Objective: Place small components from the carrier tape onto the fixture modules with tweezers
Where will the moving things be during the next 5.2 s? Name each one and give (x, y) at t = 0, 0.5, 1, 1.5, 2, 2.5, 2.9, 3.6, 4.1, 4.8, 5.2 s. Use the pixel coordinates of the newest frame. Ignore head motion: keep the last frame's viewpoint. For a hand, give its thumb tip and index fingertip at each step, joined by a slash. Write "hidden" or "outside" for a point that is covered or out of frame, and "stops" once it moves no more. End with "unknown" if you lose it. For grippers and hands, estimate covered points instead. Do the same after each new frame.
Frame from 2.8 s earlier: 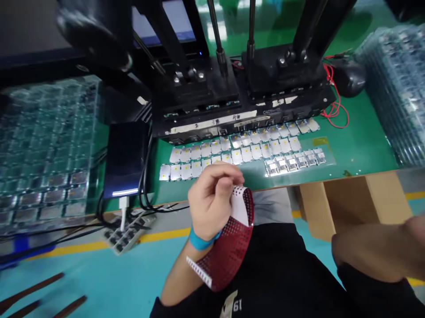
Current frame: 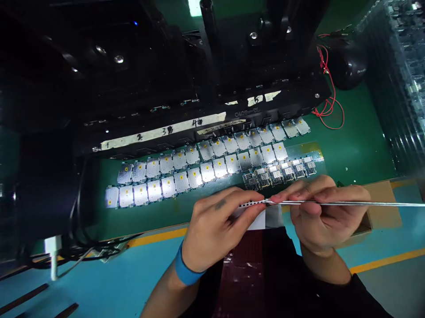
dark red carrier tape with white ends: (244, 263) (254, 257) (253, 258) (254, 259) (255, 259) (257, 251) (262, 259) (269, 257) (275, 253) (277, 256) (274, 257)
metal tweezers: (345, 203) (366, 149) (342, 148) (345, 160) (348, 171) (373, 189) hidden hidden (372, 160) (340, 181) (342, 186)
left hand: (263, 205)/(263, 197) (273, 214)/(282, 209) (277, 210)/(278, 203) (276, 209)/(278, 202) (276, 209)/(277, 200) (270, 207)/(279, 198) (256, 204)/(255, 190) (261, 200)/(264, 202) (260, 198)/(262, 199) (263, 199)/(265, 198) (264, 199)/(266, 198)
right hand: (304, 202)/(320, 202) (316, 149)/(332, 152) (296, 151)/(314, 153) (293, 162)/(311, 162) (293, 170)/(315, 169) (347, 187)/(343, 194) (270, 212)/(268, 187) (272, 200)/(276, 206) (340, 181)/(339, 158) (294, 188)/(328, 181) (292, 189)/(325, 185)

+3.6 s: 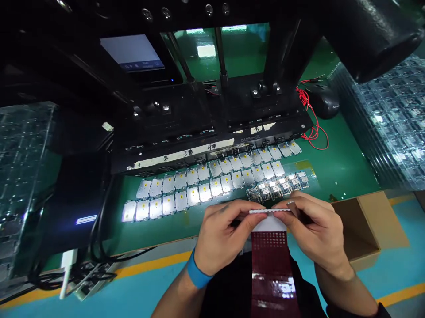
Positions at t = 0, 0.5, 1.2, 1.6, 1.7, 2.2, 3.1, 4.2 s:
metal tweezers: hidden (347, 175) (321, 190) (323, 194) (323, 194) (351, 190) (328, 161) (335, 170)
left hand: (263, 212)/(266, 214) (262, 211)/(264, 211) (265, 211)/(266, 210) (266, 211)/(267, 210) (266, 212)/(266, 210) (265, 217)/(268, 214) (284, 223)/(278, 218) (284, 221)/(278, 217)
right hand: (272, 211)/(276, 218) (327, 193)/(323, 174) (289, 198)/(313, 191) (288, 199)/(311, 194) (288, 200)/(311, 195) (313, 186)/(342, 185) (296, 165)/(316, 164) (297, 175)/(317, 173)

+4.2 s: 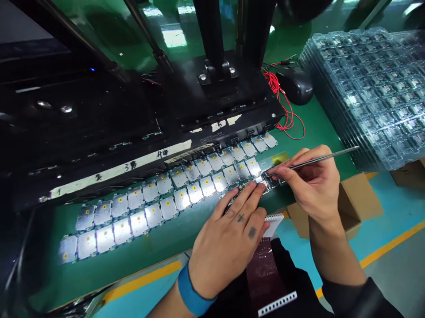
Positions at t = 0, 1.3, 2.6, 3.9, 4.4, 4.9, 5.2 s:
dark red carrier tape with white ends: (264, 269) (252, 283) (267, 257) (273, 260) (274, 259) (270, 273) (267, 281)
metal tweezers: (312, 161) (323, 218) (318, 146) (324, 165) (323, 162) (372, 216) (359, 215)
left hand: (267, 221)/(262, 216) (248, 216)/(251, 211) (280, 220)/(274, 215) (279, 219)/(273, 210) (280, 219)/(275, 208) (271, 224)/(276, 215) (266, 221)/(269, 213)
right hand: (275, 171)/(294, 167) (275, 220)/(304, 214) (286, 151)/(304, 151) (282, 170)/(295, 168) (283, 168)/(295, 165) (345, 224)/(367, 209) (308, 223)/(333, 212)

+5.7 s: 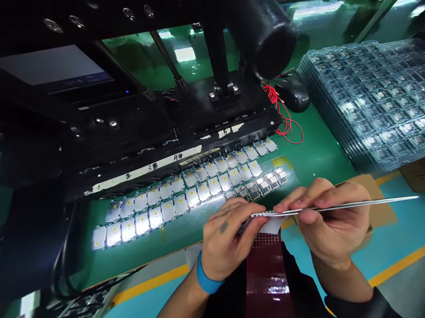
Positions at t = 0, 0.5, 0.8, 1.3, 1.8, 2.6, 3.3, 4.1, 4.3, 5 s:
dark red carrier tape with white ends: (266, 269) (283, 251) (286, 251) (289, 254) (287, 255) (285, 249) (294, 164) (292, 90) stops
metal tweezers: (337, 207) (323, 145) (321, 146) (320, 145) (329, 161) (325, 155) (314, 125) (318, 135) stops
left hand: (264, 216)/(267, 211) (293, 219)/(289, 211) (294, 216)/(286, 207) (293, 215)/(287, 206) (292, 214)/(287, 205) (290, 214)/(284, 206) (282, 137)/(297, 122) (261, 192)/(263, 173) (265, 189)/(266, 176) (265, 178)/(265, 171)
right hand: (297, 220)/(321, 211) (299, 146)/(313, 148) (295, 149)/(308, 150) (293, 149)/(306, 151) (291, 164)/(302, 164) (293, 161)/(304, 160) (309, 133)/(309, 116) (289, 176)/(277, 171) (279, 181)/(270, 173) (280, 173)/(273, 168)

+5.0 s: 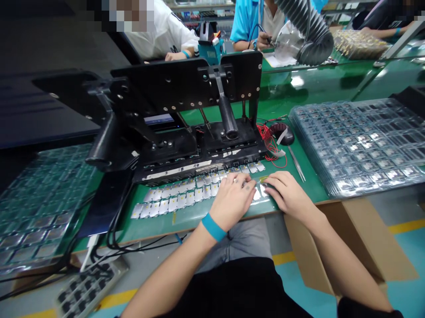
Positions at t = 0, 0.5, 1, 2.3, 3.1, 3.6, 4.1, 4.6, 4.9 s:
small circuit module: hidden hidden hidden (250, 195) (241, 196) (234, 197) stops
small circuit module: hidden hidden hidden hidden hidden (224, 214) (226, 205) (228, 201) (228, 201)
left hand: (254, 193)/(256, 187) (257, 198)/(258, 192) (243, 208)/(245, 200) (248, 213)/(252, 201) (226, 212)/(230, 202) (223, 225)/(228, 218) (221, 214)/(224, 207) (225, 219)/(230, 208) (228, 222)/(234, 208)
right hand: (267, 190)/(262, 186) (267, 198)/(263, 195) (253, 204)/(247, 201) (262, 201)/(256, 195) (251, 207)/(245, 200) (240, 222)/(233, 219) (239, 207)/(234, 201) (248, 208)/(241, 201) (253, 208)/(247, 203)

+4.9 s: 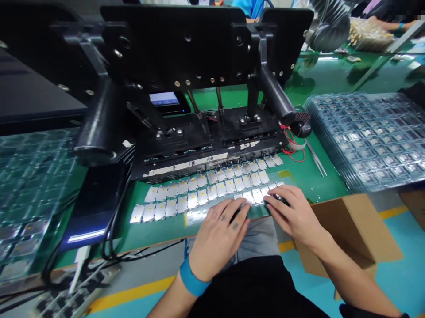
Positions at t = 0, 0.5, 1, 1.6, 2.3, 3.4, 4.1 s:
metal tweezers: (316, 159) (317, 160) (325, 161) (310, 151) (307, 155) (312, 158) (307, 160)
left hand: (246, 220)/(250, 205) (240, 220)/(248, 209) (239, 224)/(248, 218) (266, 226)/(269, 206) (279, 206)/(273, 183) (279, 210)/(276, 194) (275, 219)/(281, 196)
right hand: (271, 204)/(264, 200) (313, 170)/(308, 159) (318, 171)/(316, 166) (291, 158)/(297, 158) (284, 165)/(291, 165) (291, 166)/(301, 165) (288, 170)/(297, 168)

